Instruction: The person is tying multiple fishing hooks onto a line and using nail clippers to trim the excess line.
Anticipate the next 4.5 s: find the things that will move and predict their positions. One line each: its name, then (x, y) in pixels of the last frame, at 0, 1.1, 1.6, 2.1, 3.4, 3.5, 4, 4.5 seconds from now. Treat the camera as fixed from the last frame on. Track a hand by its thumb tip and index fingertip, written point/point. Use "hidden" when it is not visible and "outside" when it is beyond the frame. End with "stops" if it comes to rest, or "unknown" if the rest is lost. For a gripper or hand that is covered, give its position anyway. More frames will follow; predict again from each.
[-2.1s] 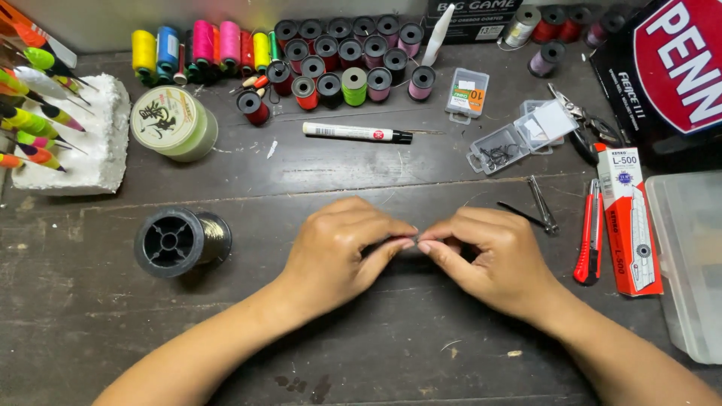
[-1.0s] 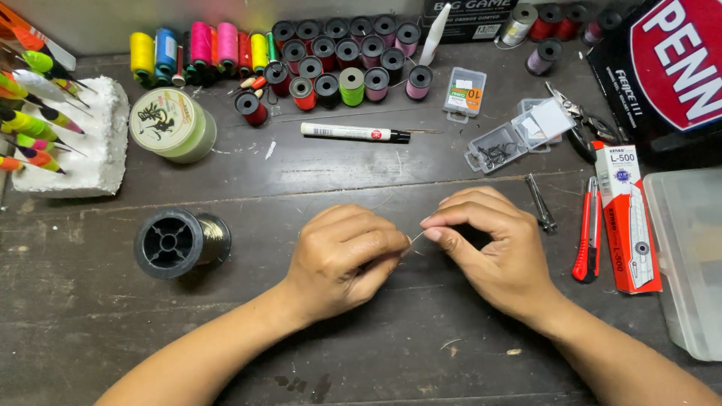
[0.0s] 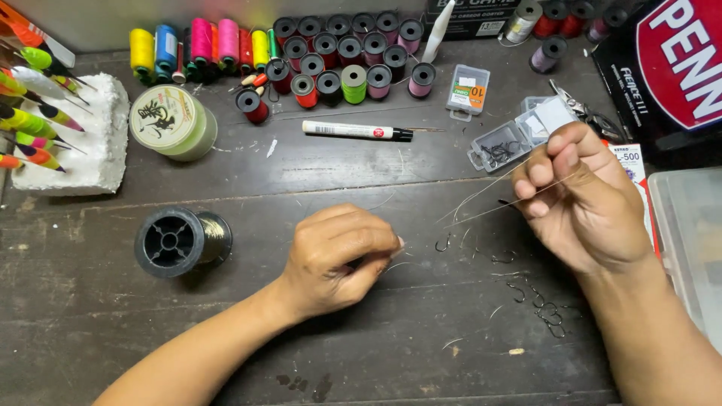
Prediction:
thin fishing line with hook: (474, 217) (415, 237) (415, 236) (412, 234) (424, 232) stops
left hand: (388, 242)/(395, 248) (404, 244)/(406, 239) (410, 237)/(411, 241) (404, 234)/(409, 236) (408, 235)/(409, 206) (417, 240)/(413, 216) (419, 241)/(418, 247) (418, 240)/(422, 238)
right hand: (564, 150)/(557, 151) (419, 240)/(424, 240) (423, 233)/(426, 229) (420, 231)/(423, 229) (427, 234)/(427, 232) (428, 236)/(426, 232) (432, 232)/(432, 234) (436, 229)/(435, 231)

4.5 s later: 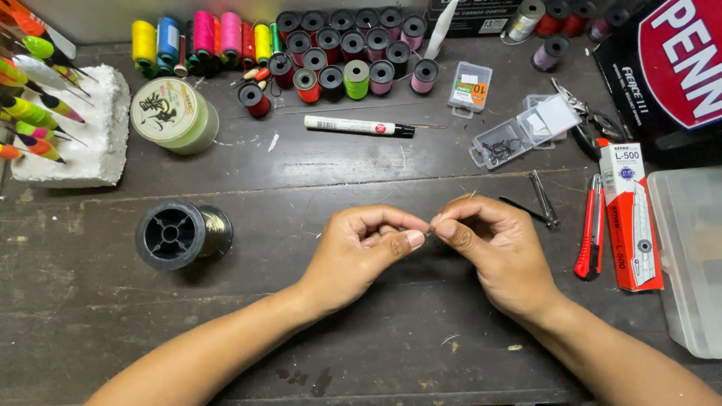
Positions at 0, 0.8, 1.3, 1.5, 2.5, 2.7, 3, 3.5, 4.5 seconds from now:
thin fishing line with hook: (431, 230) (440, 227) (450, 212) (452, 219) (443, 241) (443, 236) (450, 238) (409, 236) (419, 237)
left hand: (421, 237)/(425, 235) (417, 238)/(419, 243) (413, 239)/(414, 246) (409, 238)/(410, 246) (409, 236)/(403, 245) (399, 224)/(394, 234) (397, 229)/(395, 236) (408, 239)/(407, 245) (415, 235)/(413, 239)
right hand: (439, 226)/(438, 229) (473, 197)/(465, 199) (557, 181)/(538, 179) (585, 180)/(567, 164) (488, 236)/(492, 250) (584, 253)/(571, 267) (533, 262)/(544, 267) (481, 206)/(488, 155) (480, 217)/(517, 142)

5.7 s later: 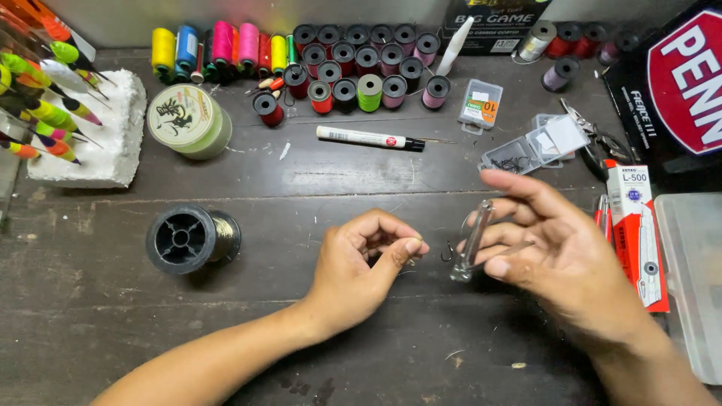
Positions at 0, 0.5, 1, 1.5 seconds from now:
thin fishing line with hook: (424, 245) (435, 257) (436, 263) (436, 267)
left hand: (417, 241)/(416, 246) (427, 257)/(425, 260) (429, 262)/(427, 265) (430, 264)/(428, 267)
right hand: (490, 264)/(487, 182) (488, 237)/(486, 190) (483, 235)/(485, 197) (478, 236)/(491, 201)

